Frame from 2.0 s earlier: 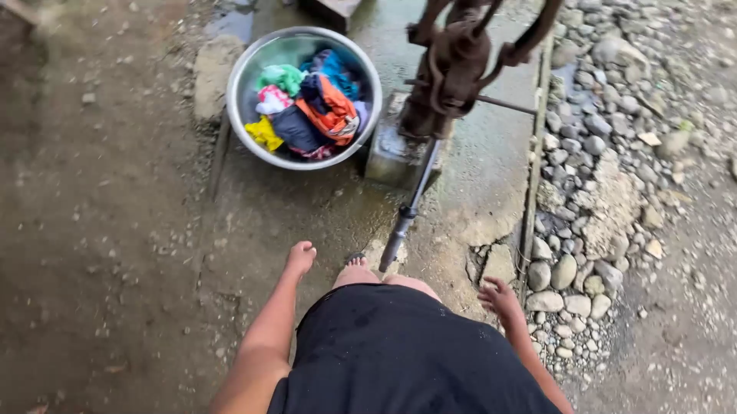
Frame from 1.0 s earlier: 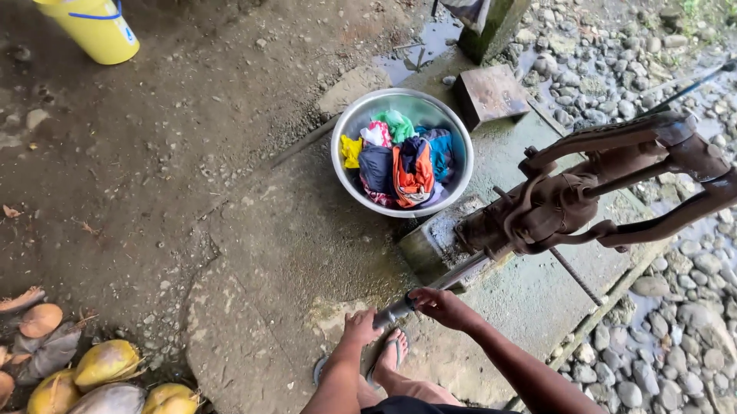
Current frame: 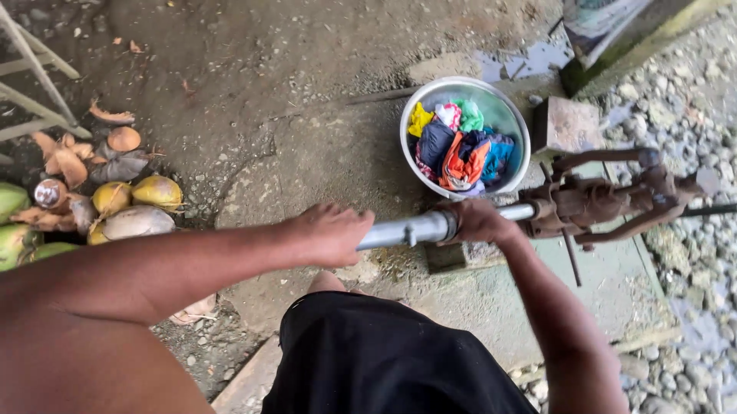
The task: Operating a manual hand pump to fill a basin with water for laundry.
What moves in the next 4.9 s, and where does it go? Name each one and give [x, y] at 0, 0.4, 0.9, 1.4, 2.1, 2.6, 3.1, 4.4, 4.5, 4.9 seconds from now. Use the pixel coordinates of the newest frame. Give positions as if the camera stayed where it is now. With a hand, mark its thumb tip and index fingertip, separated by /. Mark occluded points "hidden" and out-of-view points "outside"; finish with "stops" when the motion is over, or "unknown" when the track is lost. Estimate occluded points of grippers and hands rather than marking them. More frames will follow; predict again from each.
grey metal pump handle: [443, 224] [414, 221] [410, 229] [428, 220] [430, 213] [399, 226] [412, 219] [405, 226] [406, 227] [456, 206]
left hand: [349, 253]/[361, 232] [337, 239]/[341, 218] [354, 240]/[359, 230] [339, 252]/[328, 237] [338, 232]/[333, 213] [336, 239]/[334, 227] [331, 245]/[325, 229] [343, 244]/[345, 232] [335, 250]/[340, 237] [366, 229]/[366, 209]
right hand: [439, 247]/[434, 212] [423, 228]/[412, 211] [419, 229]/[416, 223] [428, 235]/[427, 216] [429, 226]/[424, 208] [409, 229]/[405, 223] [417, 230]/[419, 220] [415, 228]/[411, 223] [413, 229]/[410, 222] [445, 224]/[449, 206]

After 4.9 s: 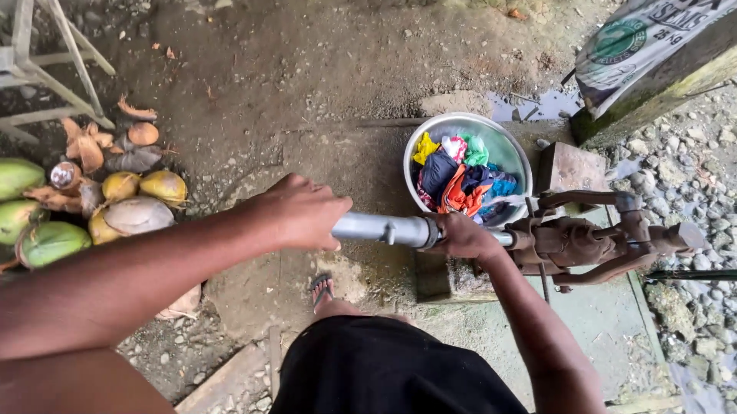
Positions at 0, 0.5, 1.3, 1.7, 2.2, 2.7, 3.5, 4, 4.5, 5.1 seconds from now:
grey metal pump handle: [428, 232] [398, 228] [389, 247] [424, 218] [395, 227] [390, 247] [431, 218] [384, 235] [392, 251] [427, 221]
left hand: [332, 243]/[337, 224] [310, 233]/[318, 212] [325, 259]/[327, 249] [326, 230]/[322, 206] [309, 228]/[310, 217] [333, 255]/[334, 242] [334, 231]/[334, 210] [311, 239]/[313, 224] [336, 256]/[339, 250] [326, 232]/[328, 207]
right hand: [419, 250]/[426, 234] [409, 237]/[401, 219] [400, 248]/[399, 245] [420, 235]/[422, 213] [402, 241]/[406, 231] [400, 248]/[397, 242] [416, 241]/[418, 219] [393, 245]/[395, 240] [404, 250]/[400, 247] [413, 240]/[422, 221]

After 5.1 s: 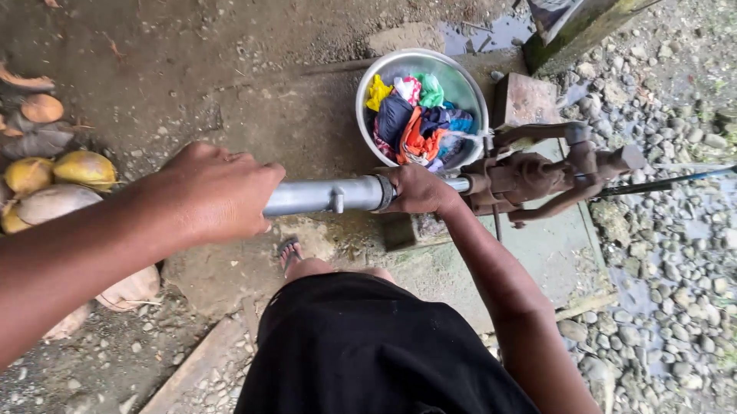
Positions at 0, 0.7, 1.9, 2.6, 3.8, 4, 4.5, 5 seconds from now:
grey metal pump handle: [381, 192] [333, 204] [346, 199] [350, 210] [337, 191] [329, 202] [344, 210] [365, 179]
left hand: [265, 224]/[265, 193] [267, 217]/[265, 204] [244, 232]/[240, 198] [303, 223]/[302, 214] [236, 208]/[239, 189] [258, 219]/[258, 207] [288, 228]/[289, 218] [235, 215]/[218, 184]
right hand: [369, 212]/[377, 189] [346, 204]/[341, 199] [361, 203]/[353, 193] [363, 210]/[360, 208] [351, 192]/[345, 188] [345, 203]/[341, 199] [359, 210]/[356, 207] [365, 200]/[355, 174]

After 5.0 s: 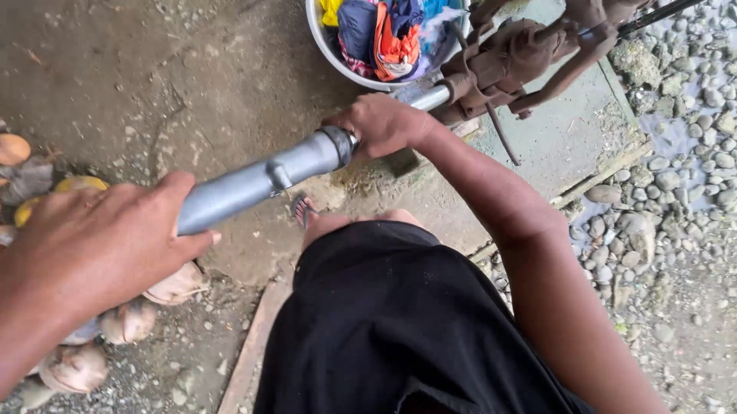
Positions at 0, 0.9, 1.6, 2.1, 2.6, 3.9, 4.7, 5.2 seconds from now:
grey metal pump handle: [337, 145] [343, 160] [322, 142] [323, 147] [330, 162] [316, 150] [333, 160] [342, 131]
left hand: [208, 245]/[177, 216] [290, 196]/[289, 183] [200, 217]/[202, 195] [219, 209]/[210, 181] [275, 199]/[267, 187] [229, 206]/[220, 187] [274, 202]/[276, 191] [218, 223]/[189, 192]
right hand: [348, 163]/[327, 138] [356, 158]/[347, 153] [333, 162]/[332, 132] [350, 153]/[328, 131] [346, 157]/[340, 155] [333, 156]/[328, 146] [343, 156]/[340, 152] [347, 154]/[332, 131]

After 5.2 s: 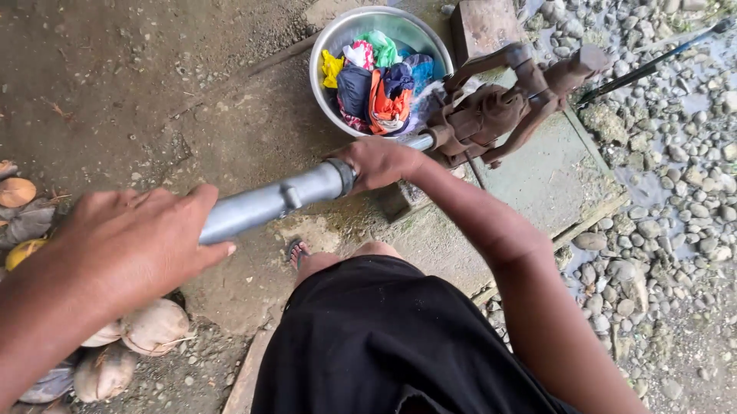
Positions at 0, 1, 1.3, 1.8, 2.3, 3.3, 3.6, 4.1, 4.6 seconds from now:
grey metal pump handle: [342, 176] [328, 200] [309, 201] [310, 196] [315, 196] [343, 162] [324, 179] [329, 196] [340, 197]
left hand: [226, 255]/[201, 227] [283, 227]/[278, 213] [244, 249]/[246, 227] [224, 265]/[204, 236] [259, 230]/[251, 215] [243, 225]/[230, 199] [233, 237]/[223, 211] [267, 233]/[275, 219] [283, 232]/[287, 222]
right hand: [346, 197]/[333, 177] [334, 199]/[335, 194] [324, 199]/[320, 192] [326, 193]/[315, 188] [326, 190]/[319, 185] [347, 187]/[336, 155] [342, 193]/[344, 181] [343, 192]/[338, 188] [352, 200]/[350, 191]

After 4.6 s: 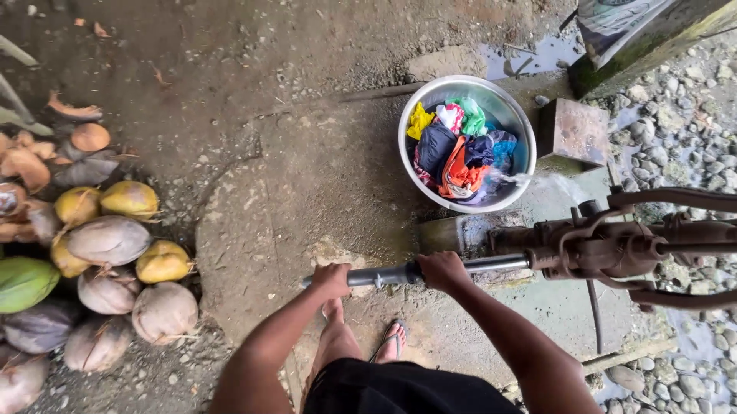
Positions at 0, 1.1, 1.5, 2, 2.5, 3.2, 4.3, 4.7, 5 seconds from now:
grey metal pump handle: [413, 271] [407, 269] [411, 267] [420, 269] [441, 283] [405, 262] [426, 269] [404, 263] [413, 263]
left hand: [344, 286]/[349, 276] [321, 288]/[323, 271] [347, 280]/[353, 269] [322, 309]/[326, 276] [333, 335]/[330, 291] [346, 271]/[345, 260] [332, 300]/[324, 274] [333, 279]/[330, 259] [352, 275]/[351, 260]
right hand: [427, 281]/[427, 270] [423, 275]/[418, 265] [425, 273]/[421, 267] [415, 282]/[431, 270] [445, 278]/[428, 265] [419, 265]/[416, 258] [431, 276]/[432, 266] [421, 267]/[415, 260] [428, 268]/[422, 260]

